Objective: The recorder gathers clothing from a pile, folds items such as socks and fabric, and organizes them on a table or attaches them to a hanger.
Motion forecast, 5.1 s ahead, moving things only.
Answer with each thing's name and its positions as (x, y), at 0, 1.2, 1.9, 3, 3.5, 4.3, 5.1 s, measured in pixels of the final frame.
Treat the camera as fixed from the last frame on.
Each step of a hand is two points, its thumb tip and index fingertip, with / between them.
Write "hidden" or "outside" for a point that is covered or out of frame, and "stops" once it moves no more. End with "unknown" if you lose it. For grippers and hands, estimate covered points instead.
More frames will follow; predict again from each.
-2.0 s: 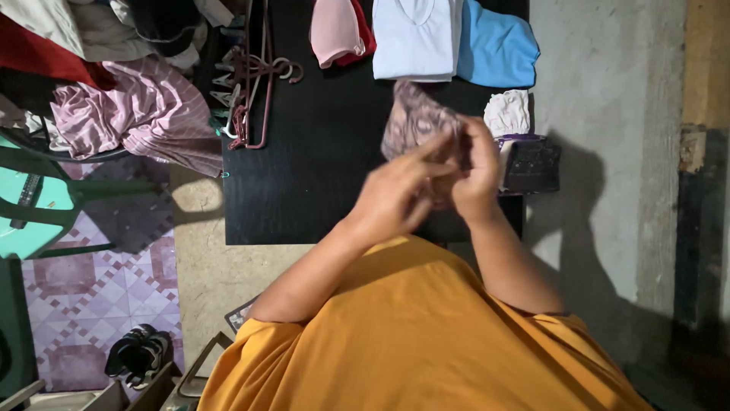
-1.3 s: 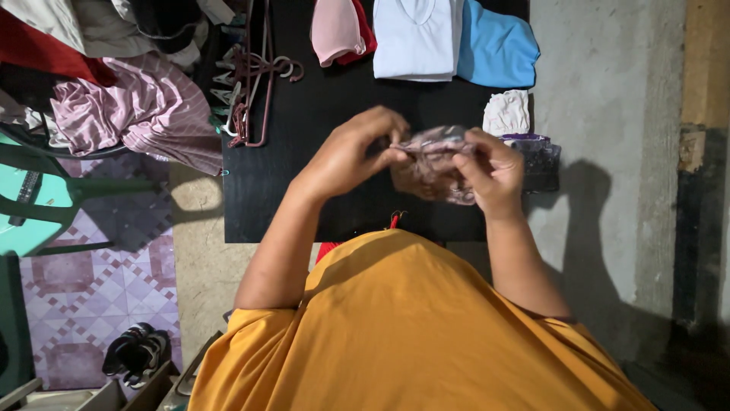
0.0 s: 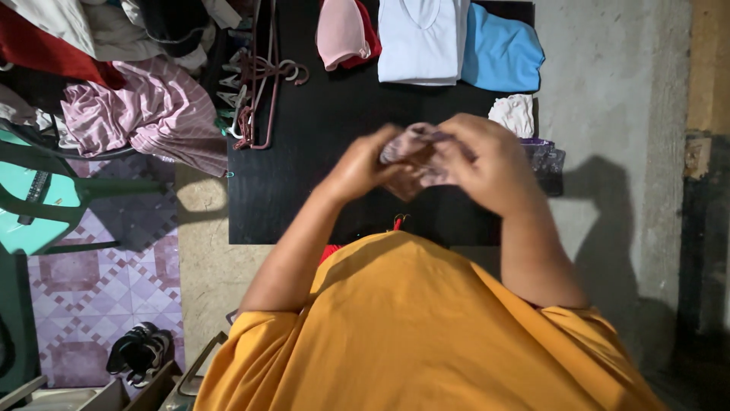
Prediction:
pink patterned underwear: (420, 158) (443, 151) (544, 174) (560, 204) stops
left hand: (405, 170)/(404, 139) (410, 145)/(401, 146) (501, 200)/(501, 170) (180, 78)/(138, 45) outside outside (90, 17)/(50, 32)
right hand: (440, 143)/(441, 137) (464, 147)/(455, 149) (559, 190)/(591, 164) (340, 88)/(348, 46) (249, 21)/outside (270, 30)/outside (321, 20)/(281, 3)

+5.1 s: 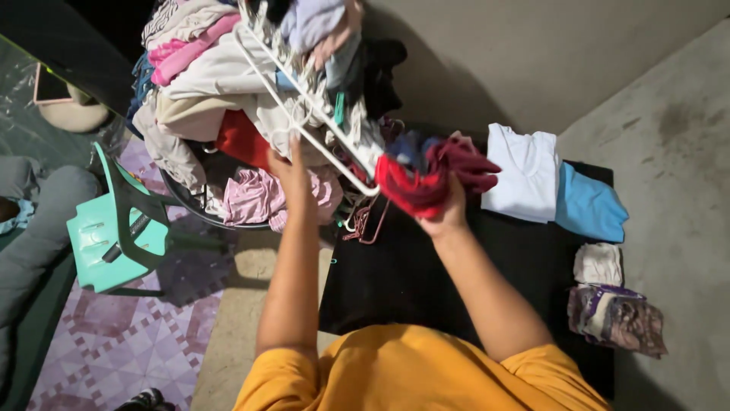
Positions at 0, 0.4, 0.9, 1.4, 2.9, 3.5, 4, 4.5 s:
white clip hanger: (306, 100) (340, 129) (576, 185) (500, 281) (537, 275) (527, 270) stops
white socks: (314, 23) (367, 60) (523, 198) (504, 319) (545, 324) (534, 322) (527, 325) (523, 324)
pale pink garment: (340, 34) (384, 103) (539, 275) (515, 355) (541, 346) (533, 345) (530, 346) (524, 346)
orange garment: hidden hidden hidden (550, 367) (602, 350) (584, 344) (581, 343) (574, 343)
left hand: (297, 136)/(266, 139) (331, 136)/(339, 130) (490, 237)/(500, 233) (526, 291)/(533, 280) (473, 262)/(473, 245) (486, 266)/(486, 254) (508, 290)/(511, 264) (508, 284)/(505, 274)
right hand: (450, 164)/(426, 150) (460, 230)/(436, 218) (487, 267)/(475, 261) (531, 301)/(557, 272) (603, 294)/(599, 286) (593, 294)/(588, 288) stops

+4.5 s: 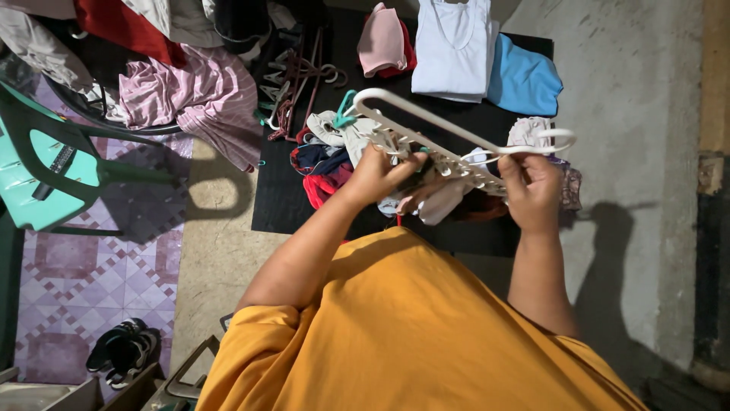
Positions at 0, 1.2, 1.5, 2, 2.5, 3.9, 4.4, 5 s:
white clip hanger: (439, 139) (435, 130) (437, 120) (434, 121) (443, 106) (444, 84) (470, 81) (514, 81)
white socks: (443, 200) (430, 199) (434, 199) (425, 197) hidden (359, 173) stops
pale pink garment: (413, 201) (403, 206) (401, 208) (364, 191) (328, 175) stops
orange garment: (484, 208) (467, 202) (468, 200) (462, 202) (458, 198) (444, 185) (438, 189) (433, 194)
left hand: (422, 158)/(420, 149) (427, 162)/(436, 145) (441, 171)/(441, 128) (446, 166)/(447, 156) (453, 179)/(453, 145) (438, 159)/(440, 143) (444, 179)/(430, 161) (447, 180)/(444, 163)
right hand: (501, 159)/(499, 156) (498, 160)/(496, 155) (506, 157)/(503, 154) (498, 157)/(497, 151) (501, 149)/(499, 145) (511, 139)/(504, 137) (512, 129)/(502, 127) (542, 134)/(529, 135)

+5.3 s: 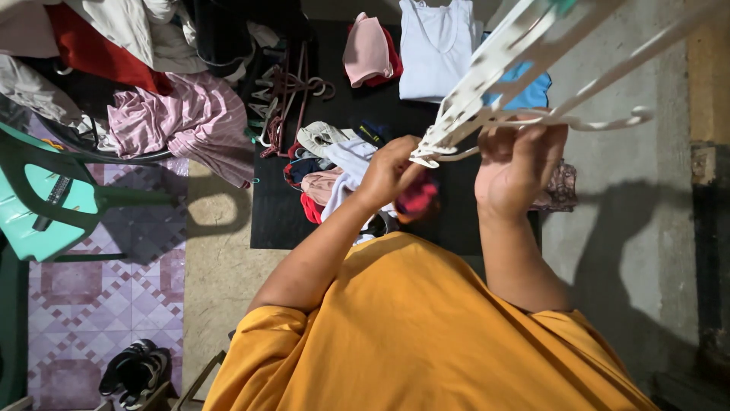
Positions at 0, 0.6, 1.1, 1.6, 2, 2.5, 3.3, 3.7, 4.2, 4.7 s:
white clip hanger: (519, 80) (364, 102) (286, 75) (300, 98) stops
black garment with blue trim: (371, 135) (371, 135) (371, 135) (371, 135) (371, 135) (371, 135) (413, 116) (415, 128) (485, 140) (497, 163)
black garment with yellow stripes: hidden hidden (427, 143) (427, 143) (427, 143) (427, 143) (422, 154) (424, 187) (463, 182) (461, 176)
white socks: (351, 175) (351, 175) (351, 175) (351, 175) (367, 174) (337, 170) (344, 138) (347, 156) stops
cream socks: (323, 138) (323, 138) (323, 138) (323, 138) (324, 109) (356, 131) stops
pale pink garment: (319, 185) (319, 185) (319, 185) (319, 185) (364, 202) (328, 204) (305, 165) stops
orange garment: (426, 196) (423, 200) (423, 200) (423, 200) (408, 214) (369, 221) (376, 197) stops
left hand: (427, 163)/(429, 153) (323, 164)/(325, 164) (262, 133)/(261, 134) (264, 125)/(233, 119) (348, 188)/(324, 172) (321, 200)/(302, 176) (363, 182)/(350, 158) (416, 158)/(408, 149) (440, 157)/(456, 164) (423, 176)/(420, 172)
right hand: (534, 130)/(523, 122) (390, 127)/(381, 111) (365, 148)/(354, 143) (437, 158)/(438, 157) (404, 199)/(411, 185) (378, 207)/(381, 196) (420, 150)/(437, 133) (450, 171)/(432, 168) (511, 152)/(514, 152) (513, 167)/(521, 168)

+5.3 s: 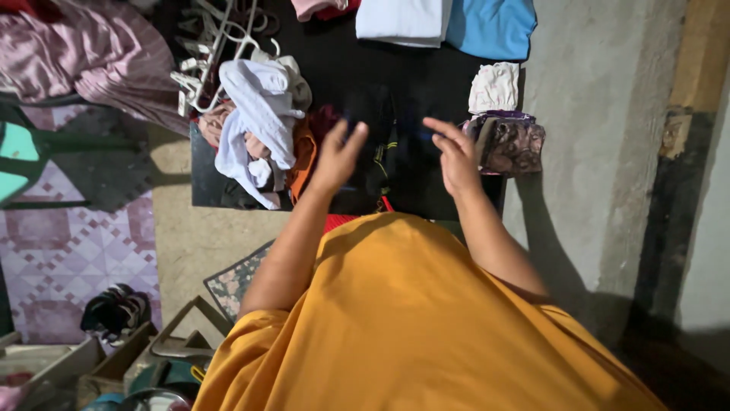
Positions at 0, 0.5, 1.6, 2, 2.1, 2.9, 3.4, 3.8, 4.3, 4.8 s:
black garment with blue trim: (405, 135) (416, 114) (415, 112) (413, 129) (424, 144) (416, 124) (418, 126) (417, 126) (394, 98) (404, 100)
left hand: (362, 127)/(364, 124) (394, 151)/(387, 141) (404, 140)/(390, 127) (415, 204)/(423, 194) (410, 224)/(420, 217) (380, 150)/(377, 140) (394, 149)/(397, 133) (386, 141)/(391, 125) (345, 103)/(341, 84) (388, 125)/(386, 100)
right hand: (434, 138)/(428, 123) (444, 119)/(447, 113) (417, 128)/(432, 126) (454, 109)/(391, 113) (445, 110)/(400, 115) (446, 125)/(434, 105) (440, 120)/(416, 112) (437, 134)/(428, 119) (459, 119)/(463, 118) (419, 131)/(434, 117)

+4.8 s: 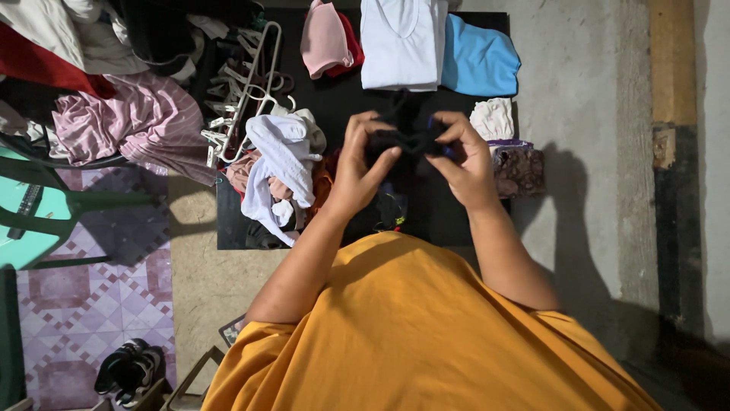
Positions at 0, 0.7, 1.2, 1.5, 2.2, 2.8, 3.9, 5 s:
black garment with blue trim: (407, 137) (402, 128) (391, 124) (389, 116) (399, 115) (431, 189) (398, 141) (422, 145)
left hand: (397, 153)/(395, 132) (391, 136)/(380, 130) (389, 123)/(384, 107) (373, 116)/(380, 102) (378, 119)/(379, 101) (429, 234)/(445, 216) (374, 142)/(371, 129) (408, 156)/(405, 140)
right hand: (426, 157)/(438, 144) (425, 166)/(439, 121) (408, 164)/(426, 131) (408, 163)/(426, 134) (431, 137)/(442, 131) (434, 157)/(420, 136) (430, 147)/(418, 132) (429, 137)/(440, 121)

